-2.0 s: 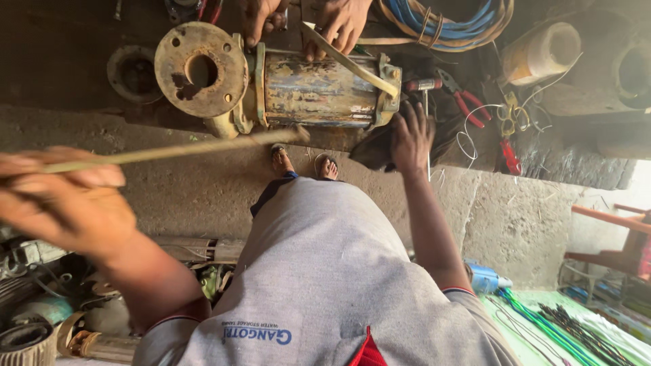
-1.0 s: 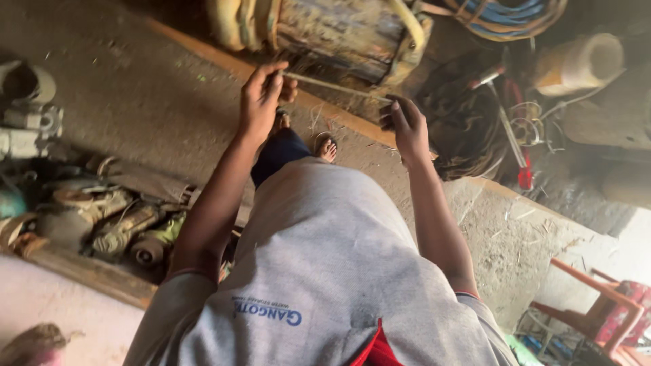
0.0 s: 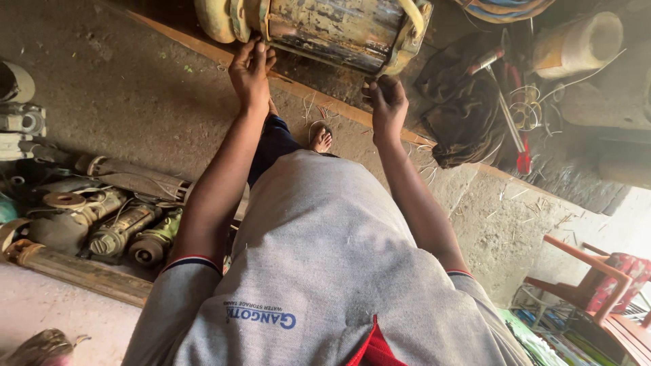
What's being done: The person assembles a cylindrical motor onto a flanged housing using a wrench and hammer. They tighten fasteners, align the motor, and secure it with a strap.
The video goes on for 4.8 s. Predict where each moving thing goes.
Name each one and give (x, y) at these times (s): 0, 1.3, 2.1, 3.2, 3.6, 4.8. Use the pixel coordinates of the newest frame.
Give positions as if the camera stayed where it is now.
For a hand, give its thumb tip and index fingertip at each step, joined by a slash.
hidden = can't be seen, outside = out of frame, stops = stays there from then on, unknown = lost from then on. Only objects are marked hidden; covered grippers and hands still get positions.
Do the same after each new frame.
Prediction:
long threaded metal rod with nuts: (320, 61) (327, 100) (325, 98) (325, 104) (343, 80) (247, 48)
left hand: (261, 46)/(261, 38) (261, 84)/(262, 92) (249, 70)/(250, 82) (277, 84)/(255, 86) (278, 66)/(268, 74) (246, 55)/(255, 54)
right hand: (374, 85)/(378, 79) (403, 101)/(399, 127) (403, 103)/(394, 124) (393, 135)/(394, 130) (418, 92)/(425, 86) outside

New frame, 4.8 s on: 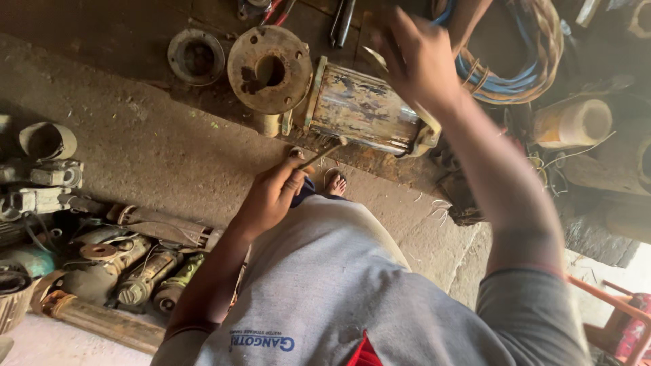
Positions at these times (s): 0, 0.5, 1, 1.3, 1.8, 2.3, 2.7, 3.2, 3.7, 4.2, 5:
long threaded metal rod with nuts: (303, 166) (279, 157) (291, 140) (323, 147) (353, 167) (363, 184) (384, 180) (371, 163) (367, 184) (366, 184) (391, 187)
long offset ring spanner: (337, 20) (360, 71) (387, 128) (405, 167) (434, 202) (442, 220) (493, 235) (443, 247) (457, 216) (450, 229) (454, 227)
left hand: (303, 173)/(309, 168) (271, 163)/(276, 159) (293, 146)/(295, 136) (325, 155)/(335, 136) (343, 168)/(374, 151) (358, 182)/(383, 171) (390, 199)/(383, 190) (384, 186)/(370, 183) (385, 188)/(381, 177) (386, 187)/(388, 175) (409, 194)/(414, 179)
right hand: (383, 49)/(377, 32) (321, 14)/(320, 16) unknown

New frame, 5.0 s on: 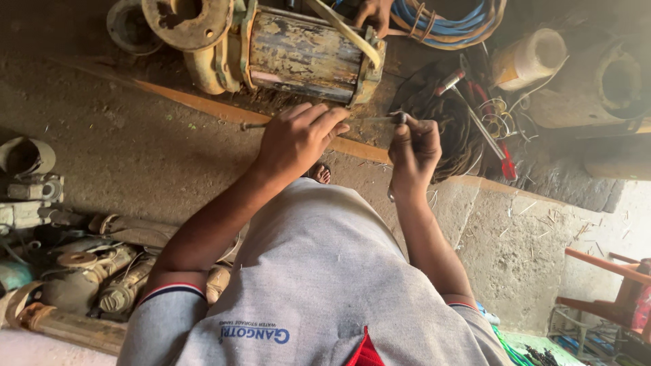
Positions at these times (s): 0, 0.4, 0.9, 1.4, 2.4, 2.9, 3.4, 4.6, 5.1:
long threaded metal rod with nuts: (325, 122) (346, 114) (338, 111) (319, 135) (328, 124) (392, 102) (393, 80) (361, 78) (364, 70)
long offset ring spanner: (398, 158) (412, 163) (412, 165) (405, 150) (410, 144) (432, 163) (420, 161) (385, 159) (386, 155)
left hand: (345, 127)/(345, 107) (283, 114)/(266, 79) (318, 111)/(295, 107) (309, 147)/(280, 151) (321, 130)/(297, 129) (206, 86)/(214, 74) (135, 98)/(151, 88) (159, 48)/(152, 32) (142, 46)/(130, 31)
right hand: (403, 126)/(406, 127) (429, 123)/(429, 128) (423, 121)/(424, 124) (399, 130)/(403, 129) (393, 122)/(400, 110) (449, 118)/(447, 108) (455, 110)/(455, 99) (414, 117)/(417, 108) (417, 118)/(421, 108)

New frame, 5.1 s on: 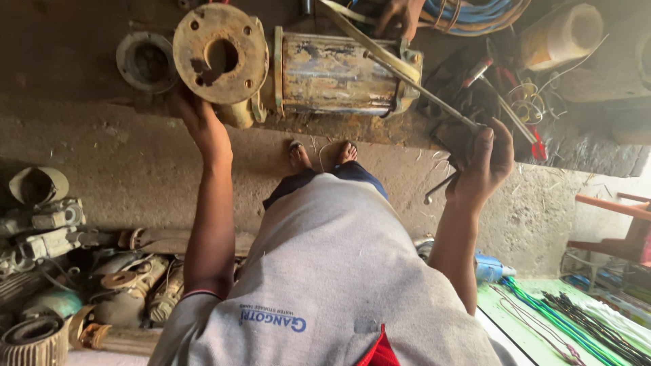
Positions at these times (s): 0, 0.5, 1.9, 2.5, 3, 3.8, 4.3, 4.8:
long threaded metal rod with nuts: (424, 91) (424, 97) (423, 111) (399, 111) (397, 117) (381, 127) (374, 131) (362, 143)
long offset ring spanner: (455, 173) (456, 174) (461, 184) (449, 179) (449, 183) (440, 185) (436, 188) (444, 184)
shiny open-ended wrench: hidden hidden (278, 46) (282, 124) (284, 142) (300, 128) (299, 130) (285, 138)
left hand: (198, 94)/(182, 79) (198, 105)/(192, 93) (307, 87)/(302, 72) (286, 141)/(293, 118) (280, 133)/(283, 125) (311, 121)/(308, 99) (301, 115)/(305, 106) (280, 115)/(290, 131)
right hand: (487, 135)/(488, 123) (488, 133)/(487, 123) (492, 149)/(492, 137) (474, 140)/(472, 130) (472, 145)/(471, 134) (457, 147)/(456, 136) (450, 152)/(450, 143) (443, 154)/(439, 153)

